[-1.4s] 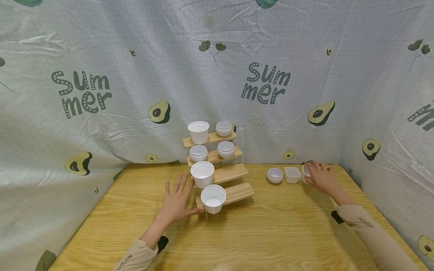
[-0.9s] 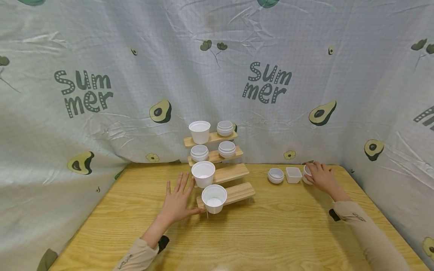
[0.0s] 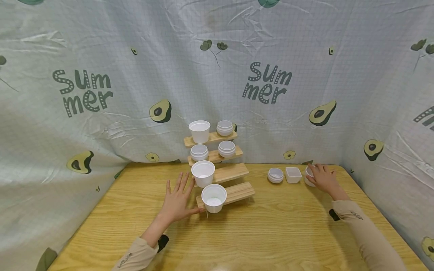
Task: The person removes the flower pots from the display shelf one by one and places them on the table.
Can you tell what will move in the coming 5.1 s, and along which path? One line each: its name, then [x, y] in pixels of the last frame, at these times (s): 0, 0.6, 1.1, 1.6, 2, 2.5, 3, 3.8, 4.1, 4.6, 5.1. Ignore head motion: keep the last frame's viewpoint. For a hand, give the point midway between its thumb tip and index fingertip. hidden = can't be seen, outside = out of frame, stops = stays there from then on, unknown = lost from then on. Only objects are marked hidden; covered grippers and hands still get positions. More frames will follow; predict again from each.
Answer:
right hand: [305, 171] [305, 171] [306, 171] [303, 173] [291, 175] [274, 181] [255, 187] [228, 193] [218, 194] [209, 196] unknown

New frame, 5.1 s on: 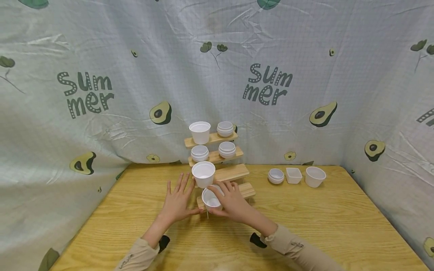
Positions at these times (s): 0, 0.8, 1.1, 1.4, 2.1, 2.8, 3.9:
white tapered plastic flower pot: [215, 198] [216, 196] [217, 197] [220, 198] [239, 196] [261, 189] [281, 181]

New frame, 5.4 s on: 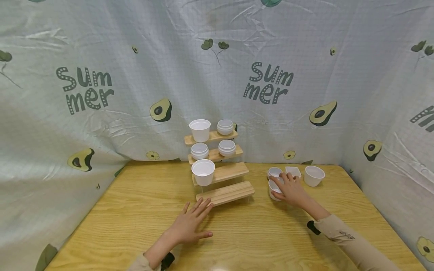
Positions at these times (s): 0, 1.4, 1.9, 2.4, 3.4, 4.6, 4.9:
right hand: [267, 185] [267, 182] [256, 180] [239, 177] [205, 174] [191, 175] [191, 174]

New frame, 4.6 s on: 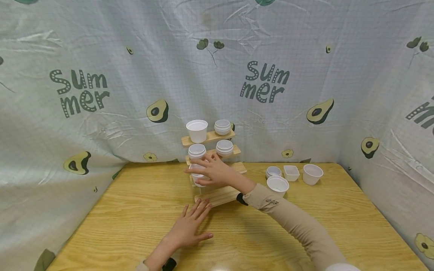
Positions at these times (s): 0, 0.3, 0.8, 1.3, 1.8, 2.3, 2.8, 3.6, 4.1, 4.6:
white tapered plastic flower pot: [201, 174] [201, 174] [205, 174] [214, 175] [227, 178] [240, 184] [253, 187] [272, 191] [286, 192] [297, 189]
right hand: [188, 176] [188, 176] [193, 175] [202, 175] [215, 178] [227, 183] [240, 186] [260, 192] [274, 191] [285, 187]

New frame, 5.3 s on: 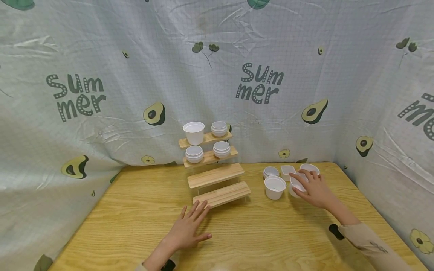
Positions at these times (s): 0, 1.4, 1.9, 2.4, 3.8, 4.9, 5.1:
right hand: [288, 182] [282, 181] [283, 182] [283, 181] [250, 172] [215, 149] [212, 147]

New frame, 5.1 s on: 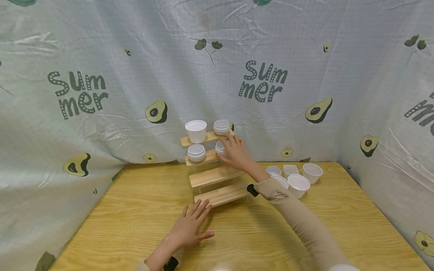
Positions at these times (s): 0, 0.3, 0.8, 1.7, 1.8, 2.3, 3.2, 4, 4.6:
small round white flower pot: [223, 148] [223, 148] [222, 149] [223, 150] [225, 149] [230, 155] [248, 176] [278, 189] [305, 197]
right hand: [214, 146] [211, 146] [210, 148] [213, 148] [213, 148] [221, 156] [238, 178] [267, 191] [295, 196]

